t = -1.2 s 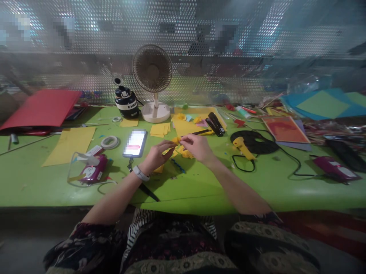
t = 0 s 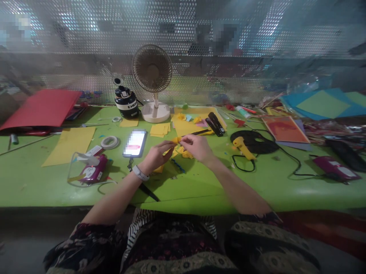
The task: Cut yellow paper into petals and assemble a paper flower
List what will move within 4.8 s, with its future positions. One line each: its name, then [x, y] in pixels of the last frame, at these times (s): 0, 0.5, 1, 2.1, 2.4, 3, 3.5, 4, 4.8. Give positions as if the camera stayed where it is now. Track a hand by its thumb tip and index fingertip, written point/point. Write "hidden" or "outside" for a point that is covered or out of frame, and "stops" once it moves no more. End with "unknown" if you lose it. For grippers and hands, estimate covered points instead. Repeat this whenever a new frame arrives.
left hand: [172, 150]/[177, 146] [172, 150]/[177, 147] [173, 151]/[178, 148] [173, 150]/[176, 147] [172, 150]/[172, 142] [173, 150]/[172, 142] [172, 145]/[167, 139] [170, 143]/[168, 138] [172, 145]/[172, 142]
right hand: [179, 141]/[179, 144] [180, 143]/[180, 145] [181, 143]/[180, 145] [181, 143]/[181, 135] [180, 144]/[179, 141] [180, 143]/[180, 140] stops

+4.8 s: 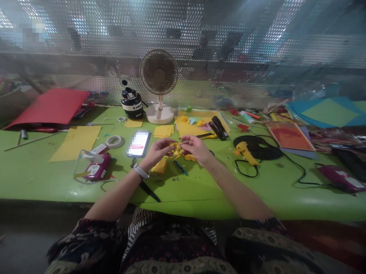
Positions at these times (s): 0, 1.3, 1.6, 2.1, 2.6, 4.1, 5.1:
folded yellow paper petal: [177, 146] [183, 137] [191, 131] [201, 124] hidden hidden hidden
left hand: [175, 147]/[176, 144] [170, 142]/[167, 135] [170, 144]/[170, 137] [169, 144]/[169, 138] [164, 137]/[162, 131] [171, 143]/[172, 134] [175, 147]/[176, 142]
right hand: [179, 146]/[181, 140] [187, 140]/[188, 140] [193, 133]/[196, 134] [200, 120]/[200, 120] [188, 133]/[188, 127] unknown

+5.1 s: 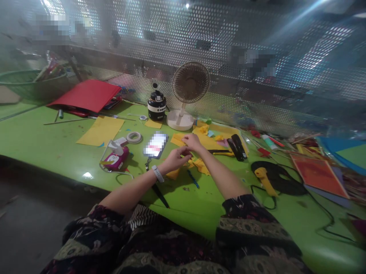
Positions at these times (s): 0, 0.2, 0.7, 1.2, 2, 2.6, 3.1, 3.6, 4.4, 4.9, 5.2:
small yellow paper square: [178, 139] [178, 139] [178, 139] [178, 138] [181, 132] [187, 147] [191, 152] [190, 152] [189, 152] stops
left hand: [191, 156]/[193, 152] [189, 155]/[192, 151] [186, 152]/[188, 149] [188, 153]/[190, 150] [189, 150]/[188, 149] [184, 143]/[185, 144] [195, 158]/[195, 153] [195, 157]/[195, 155] [195, 157]/[195, 155] [195, 156]/[193, 154] [192, 159]/[189, 161]
right hand: [182, 139]/[184, 144] [181, 140]/[183, 142] [180, 138]/[183, 142] [180, 139]/[181, 142] [184, 133]/[184, 136] [191, 154]/[189, 153] [198, 152]/[199, 155] stops

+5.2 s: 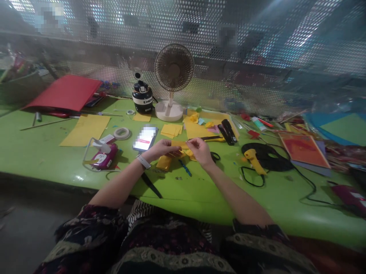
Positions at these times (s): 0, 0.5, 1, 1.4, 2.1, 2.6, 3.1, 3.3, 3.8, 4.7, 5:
small yellow paper square: [179, 145] [180, 145] [178, 144] [177, 146] [183, 138] [180, 143] [178, 145] [178, 144] [182, 144] stops
left hand: [182, 149]/[180, 151] [181, 149]/[179, 152] [181, 149]/[177, 152] [180, 153]/[179, 153] [173, 136]/[173, 140] [178, 141]/[173, 145] [177, 145]/[173, 147] [179, 146]/[175, 146] [182, 148]/[180, 148] stops
right hand: [185, 142]/[189, 145] [179, 149]/[182, 149] [179, 149]/[184, 152] [178, 151]/[183, 153] [184, 142]/[189, 147] [176, 151]/[177, 154] [184, 151]/[178, 148] [183, 150]/[178, 149] [182, 145]/[185, 147] stops

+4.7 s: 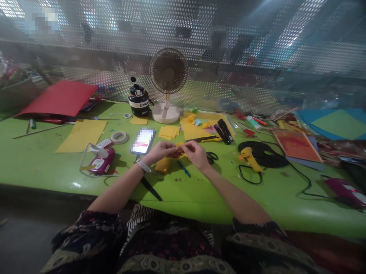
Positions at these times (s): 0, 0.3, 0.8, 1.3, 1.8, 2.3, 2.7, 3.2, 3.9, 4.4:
small yellow paper square: [180, 146] [180, 146] [180, 146] [180, 149] [178, 149] [179, 148] [179, 149] [174, 146] [169, 146] [169, 145]
left hand: [180, 149]/[180, 152] [180, 149]/[180, 152] [181, 148]/[179, 152] [181, 151]/[180, 154] [182, 154]/[179, 158] [181, 150]/[178, 153] [179, 149]/[176, 152] [176, 144]/[172, 148] [170, 146]/[164, 150] [170, 142]/[165, 147]
right hand: [181, 146]/[183, 149] [180, 146]/[183, 149] [182, 145]/[186, 146] [181, 145]/[186, 152] [180, 145]/[185, 152] [179, 146]/[185, 153] [180, 146]/[184, 152] [188, 147]/[190, 150] [198, 157]/[200, 160] [198, 158]/[198, 157]

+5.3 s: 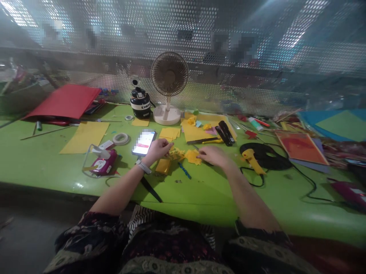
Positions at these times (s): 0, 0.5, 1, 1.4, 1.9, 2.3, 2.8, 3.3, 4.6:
small yellow paper square: [171, 143] [179, 151] [177, 149] [179, 148] [181, 147] [181, 148] [180, 149] [183, 148] [184, 148]
left hand: [175, 144]/[170, 150] [179, 147]/[180, 148] [179, 145]/[181, 143] [180, 145]/[181, 141] unknown
right hand: [198, 156]/[203, 159] [185, 153]/[182, 155] [181, 149]/[183, 151] [180, 151]/[181, 152] [181, 148]/[185, 148] [182, 148]/[186, 147] [181, 148]/[186, 148] [185, 143]/[189, 146] [184, 145]/[187, 150]

